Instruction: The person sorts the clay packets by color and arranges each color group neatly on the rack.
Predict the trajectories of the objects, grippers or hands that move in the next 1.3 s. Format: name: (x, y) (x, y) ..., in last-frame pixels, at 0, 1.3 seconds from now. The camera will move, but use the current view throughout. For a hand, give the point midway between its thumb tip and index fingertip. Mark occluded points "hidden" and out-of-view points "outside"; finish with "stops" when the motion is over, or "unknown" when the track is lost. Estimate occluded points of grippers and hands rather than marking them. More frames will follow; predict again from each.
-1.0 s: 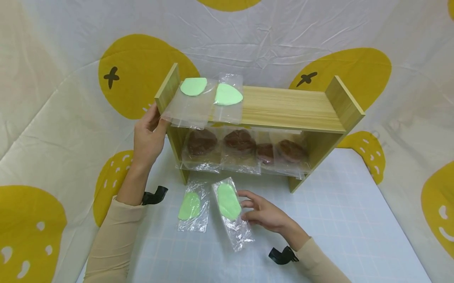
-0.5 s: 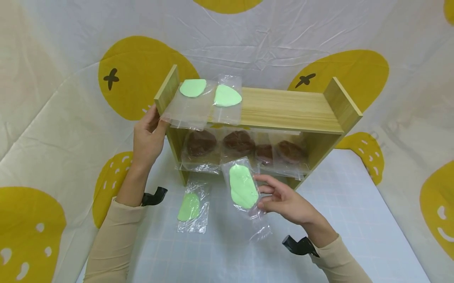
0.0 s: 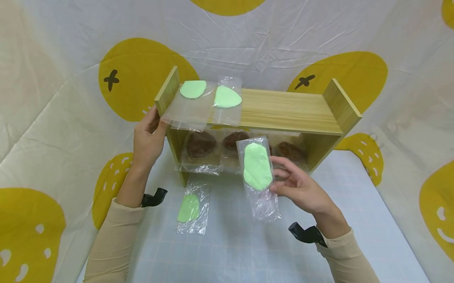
narrow clear packet of green clay: (258, 176) (258, 97)
right hand: (269, 176) (267, 90)

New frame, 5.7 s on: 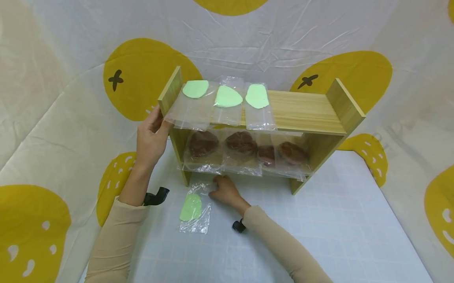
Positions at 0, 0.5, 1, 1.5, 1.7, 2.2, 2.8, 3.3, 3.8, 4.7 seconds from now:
wide clear packet of green clay: (195, 208) (196, 207) (200, 203) (198, 203) (197, 204) (198, 206) (207, 212) (219, 217) (239, 206) (328, 113)
right hand: (210, 189) (210, 191) (209, 188) (206, 197) (205, 197) (206, 199) (214, 204) (226, 208) (251, 197) (346, 111)

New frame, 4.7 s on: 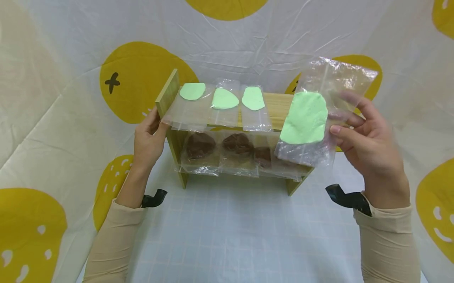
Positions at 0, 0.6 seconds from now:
wide clear packet of green clay: (321, 112) (299, 93)
right hand: (338, 111) (314, 82)

